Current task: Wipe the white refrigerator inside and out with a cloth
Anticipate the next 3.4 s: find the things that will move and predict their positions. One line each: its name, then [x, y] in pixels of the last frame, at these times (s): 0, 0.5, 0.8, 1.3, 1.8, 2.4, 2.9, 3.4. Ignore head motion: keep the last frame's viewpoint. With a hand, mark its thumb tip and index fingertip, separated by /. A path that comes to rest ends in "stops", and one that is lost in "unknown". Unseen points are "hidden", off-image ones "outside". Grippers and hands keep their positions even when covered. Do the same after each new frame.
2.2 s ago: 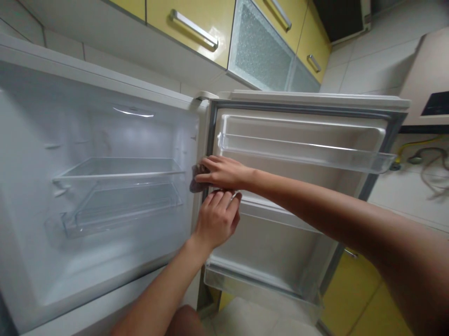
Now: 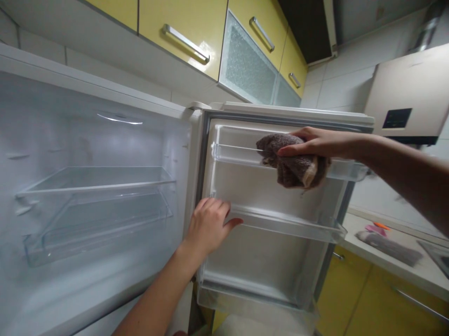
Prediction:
brown cleaning cloth: [293, 161] [257, 156] [247, 154] [355, 171] [293, 122] [208, 130] [292, 115] [373, 134]
right hand: [281, 153]/[281, 156] [233, 152]/[236, 147] [228, 154]/[233, 151] [333, 171]/[330, 164] [282, 125]/[286, 101] [195, 147]/[201, 137] [282, 132]/[286, 120] [369, 134]/[372, 133]

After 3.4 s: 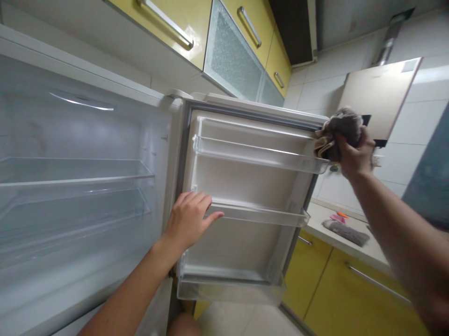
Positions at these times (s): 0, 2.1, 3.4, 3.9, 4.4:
brown cleaning cloth: [340, 133] [214, 177] [203, 103] [177, 137] [144, 181]
left hand: [222, 214]/[208, 212] [187, 260]/[190, 251] [197, 282]/[206, 270] [200, 280]/[207, 269] [77, 321]/[86, 294]
right hand: [337, 133]/[339, 132] [206, 182]/[218, 166] [205, 90]/[223, 99] unknown

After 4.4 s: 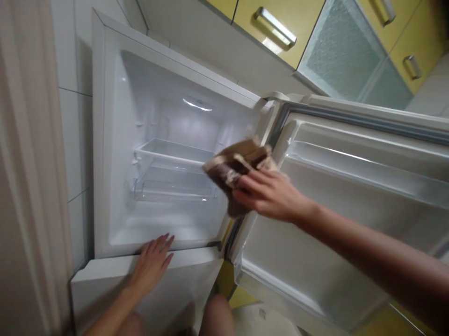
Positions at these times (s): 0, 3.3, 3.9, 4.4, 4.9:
brown cleaning cloth: [239, 173] [148, 227] [202, 218] [175, 217] [143, 215]
left hand: [168, 253]/[174, 238] [134, 277]/[143, 239] [134, 277]/[143, 239] [135, 271]/[143, 239] [134, 280]/[142, 239]
right hand: [243, 196]/[239, 194] [139, 231]/[143, 227] [192, 206]/[195, 209] unknown

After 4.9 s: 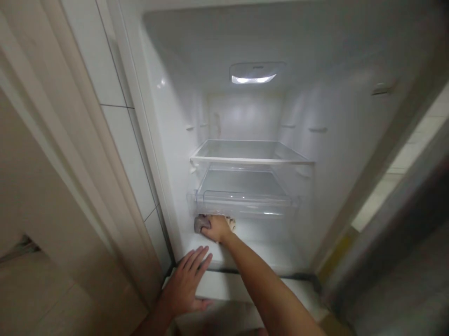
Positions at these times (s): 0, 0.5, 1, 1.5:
brown cleaning cloth: [209, 224] [261, 234] [235, 229] [212, 225]
right hand: [201, 228]/[206, 221] [248, 230]/[255, 226] unknown

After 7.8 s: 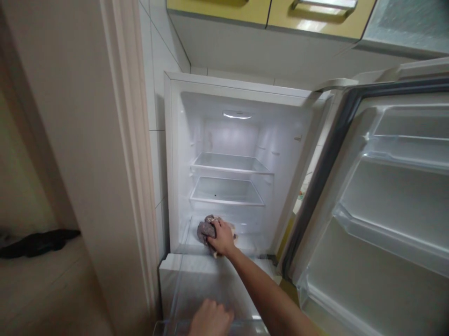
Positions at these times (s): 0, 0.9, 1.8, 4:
brown cleaning cloth: [213, 232] [222, 283] [198, 249] [213, 263]
clear plastic fridge drawer: [210, 294] [212, 293] [214, 302] [220, 266]
left hand: [226, 329]/[230, 325] [215, 325]/[221, 309] [217, 335]/outside [224, 296]/[233, 271]
right hand: [208, 240]/[210, 223] [228, 290]/[222, 288] [194, 257]/[188, 251] [253, 328]/[235, 320]

